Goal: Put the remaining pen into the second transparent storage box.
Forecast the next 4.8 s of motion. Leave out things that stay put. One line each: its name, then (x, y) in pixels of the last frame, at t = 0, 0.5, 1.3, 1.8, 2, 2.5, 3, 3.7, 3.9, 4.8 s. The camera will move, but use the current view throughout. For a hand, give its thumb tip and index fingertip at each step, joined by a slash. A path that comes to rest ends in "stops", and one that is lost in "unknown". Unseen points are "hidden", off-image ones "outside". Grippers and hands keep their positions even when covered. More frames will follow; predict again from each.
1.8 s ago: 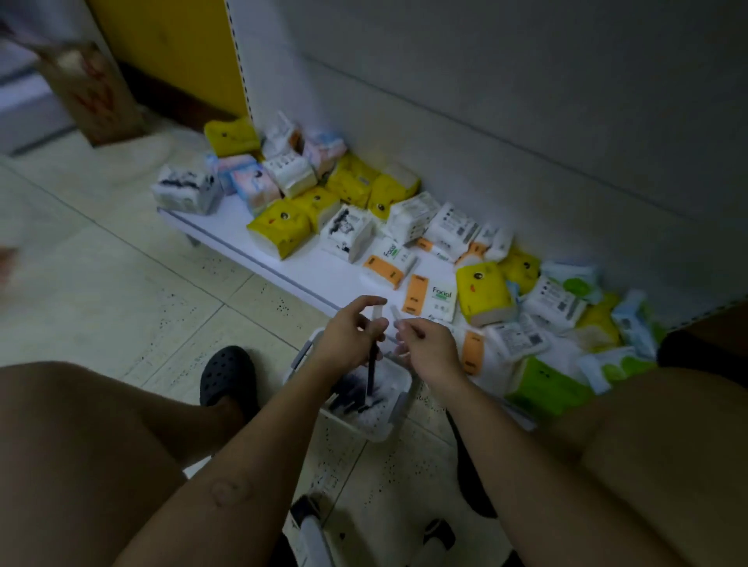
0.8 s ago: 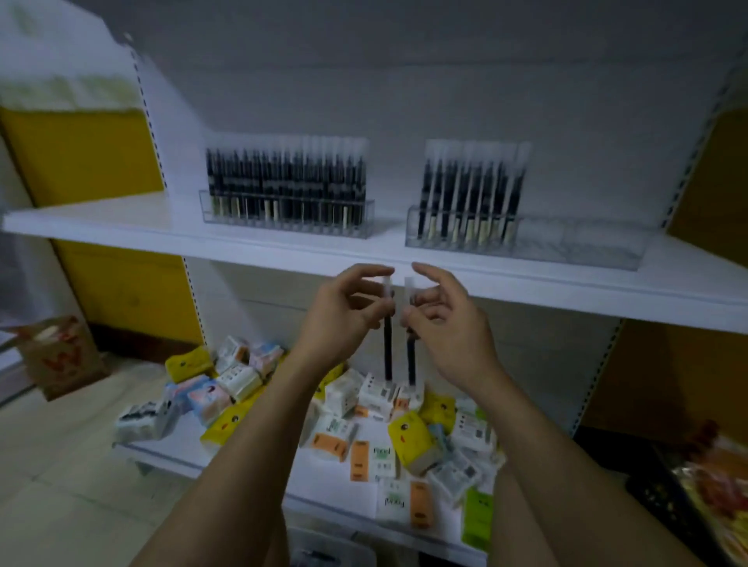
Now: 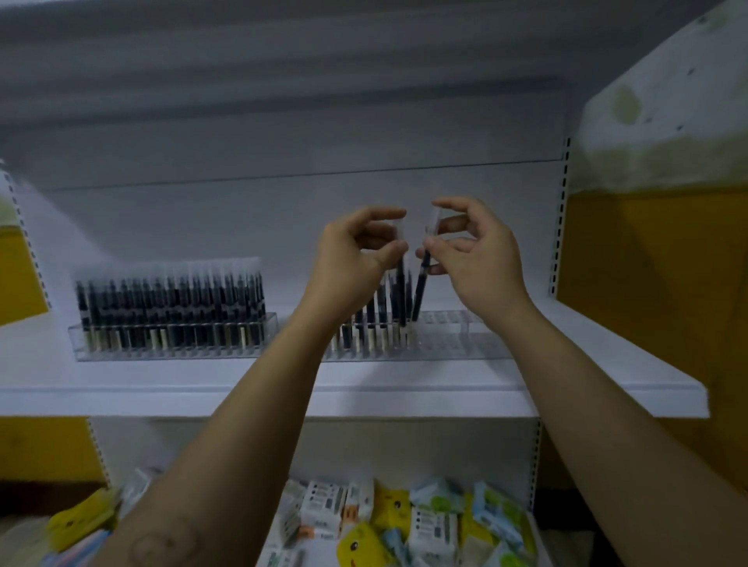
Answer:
black pen with clear cap: (401, 275) (393, 262) (393, 267) (395, 290) (393, 302) (393, 301) hidden hidden hidden hidden
black pen with clear cap: (424, 267) (410, 271) (409, 299) (409, 300) (408, 301) (406, 300) hidden hidden hidden hidden
left hand: (404, 243)/(405, 213) (399, 235)/(400, 210) (399, 230)/(398, 210) (407, 249)/(404, 236) (400, 265)/(398, 252) (394, 274)/(392, 235) (358, 326)/(352, 279) outside/(234, 550) outside outside
right hand: (427, 237)/(432, 204) (408, 245)/(410, 216) (410, 293)/(404, 244) (411, 298)/(408, 244) (410, 298)/(407, 243) (405, 295)/(409, 235) (366, 330)/(368, 273) outside/(261, 537) outside outside

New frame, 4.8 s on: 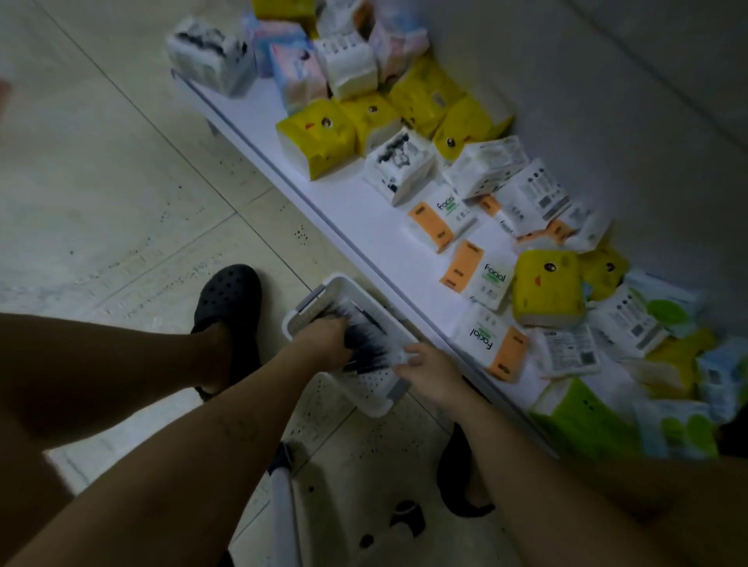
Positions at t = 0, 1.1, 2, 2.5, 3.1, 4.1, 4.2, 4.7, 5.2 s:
black pen with clear cap: hidden (355, 323) (345, 347) (342, 351) (334, 345) (340, 316) (343, 307) (442, 299) (724, 289)
black pen with clear cap and cream end: hidden hidden hidden hidden (381, 363) (377, 336) (377, 325) (482, 343) outside
left hand: (354, 349)/(347, 338) (349, 329)/(355, 324) (348, 332)/(346, 305) (346, 333)/(346, 308) (336, 325)/(337, 302) (351, 297)/(350, 295) (355, 290)/(355, 286) (487, 284)/(513, 258) outside
right hand: (393, 365)/(403, 347) (362, 345)/(369, 331) (373, 349)/(376, 331) (373, 351)/(373, 344) (377, 342)/(374, 350) (375, 322)/(378, 325) (381, 315)/(384, 316) (494, 305)/(514, 287) unknown

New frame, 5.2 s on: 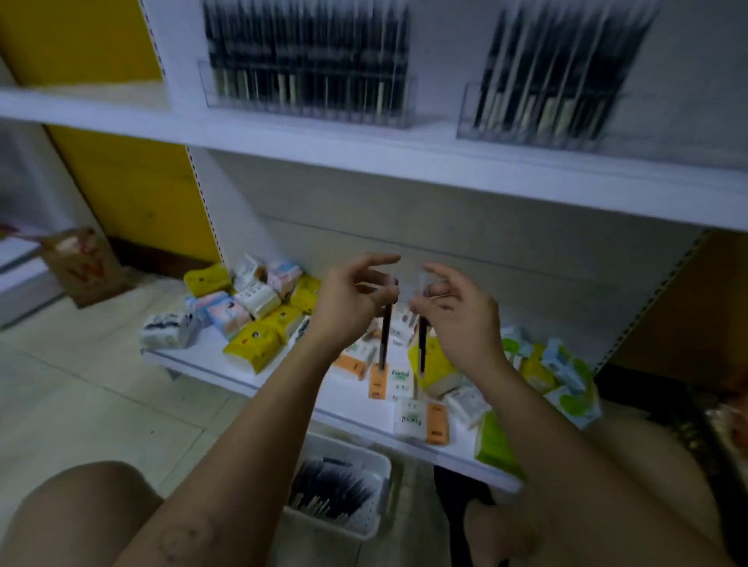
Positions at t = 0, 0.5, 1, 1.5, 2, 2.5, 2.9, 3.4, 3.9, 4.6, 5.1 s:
black pen with clear cap: (387, 321) (532, 162) outside (674, 4) (645, 49) (648, 50) hidden hidden hidden hidden hidden
black pen with clear cap and cream end: (423, 325) (587, 152) outside outside (668, 54) stops
left hand: (398, 290)/(402, 261) (563, 110)/(586, 55) outside outside outside outside outside (421, 178)/(401, 116) (340, 375)/(325, 327) (331, 464)/(314, 447) (325, 485)/(316, 474)
right hand: (408, 298)/(420, 262) (596, 96)/(623, 45) outside outside (675, 11)/outside (678, 17)/outside outside (420, 183)/(422, 120) (348, 388)/(355, 340) (340, 470)/(345, 449) (340, 492)/(340, 487)

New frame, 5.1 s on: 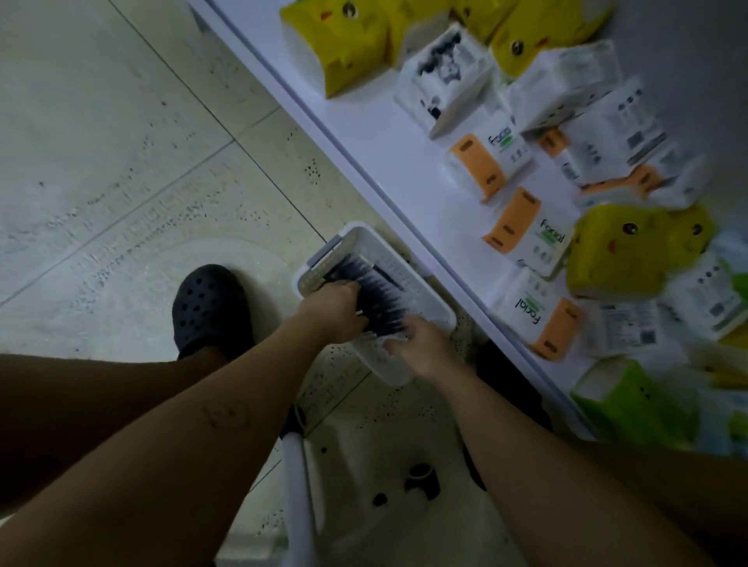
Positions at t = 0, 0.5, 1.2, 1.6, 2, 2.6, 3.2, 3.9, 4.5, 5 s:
black pen with clear cap and cream end: hidden hidden (367, 306) (356, 293) (395, 302) outside hidden hidden hidden hidden
black pen with clear cap: hidden hidden (394, 326) (410, 333) (439, 340) outside hidden hidden hidden hidden
left hand: (369, 318)/(361, 291) (372, 316)/(358, 296) (365, 304)/(376, 302) (361, 304)/(371, 237) (416, 262)/(428, 224) unknown
right hand: (385, 340)/(386, 329) (378, 326)/(376, 324) (394, 319)/(392, 322) (406, 332)/(414, 326) (437, 302)/(457, 271) outside unknown

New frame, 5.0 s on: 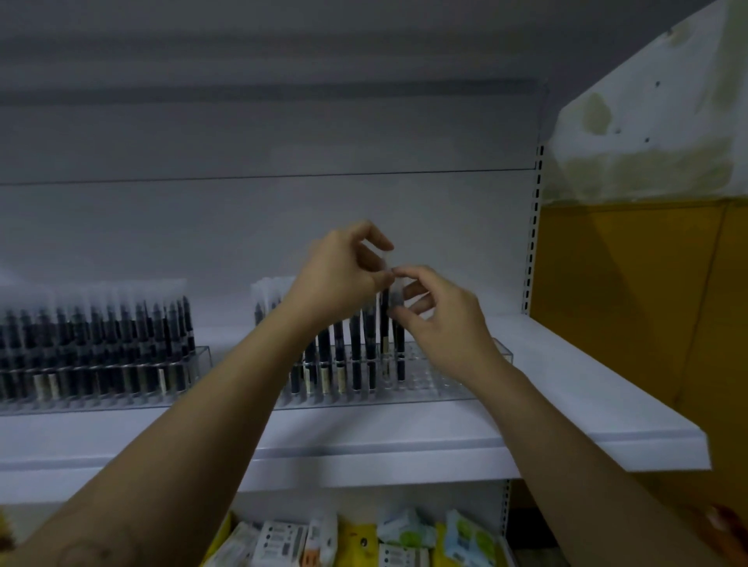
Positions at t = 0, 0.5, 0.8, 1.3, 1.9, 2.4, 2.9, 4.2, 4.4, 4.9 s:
black pen with clear cap and cream end: (385, 306) (382, 329) (384, 328) hidden hidden hidden hidden hidden hidden hidden
left hand: (396, 270)/(392, 245) (395, 290)/(387, 272) (398, 289)/(390, 266) (356, 332)/(349, 263) outside/(86, 488) outside outside outside outside outside
right hand: (393, 303)/(391, 267) (399, 317)/(395, 261) (393, 322)/(392, 259) (357, 321)/(368, 233) outside/(77, 480) outside outside outside outside outside

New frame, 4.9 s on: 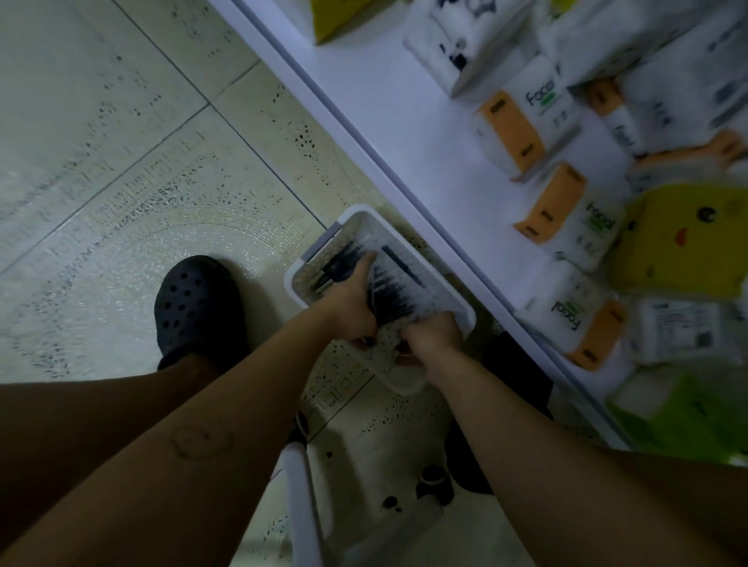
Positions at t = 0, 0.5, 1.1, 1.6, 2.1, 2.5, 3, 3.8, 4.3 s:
black pen with clear cap and cream end: (370, 304) (402, 339) outside hidden hidden hidden hidden hidden hidden
black pen with clear cap: (408, 343) (436, 349) outside hidden hidden hidden hidden hidden hidden
left hand: (376, 331)/(372, 245) (426, 299)/(433, 274) unknown
right hand: (405, 328)/(410, 323) (441, 320)/(469, 309) unknown

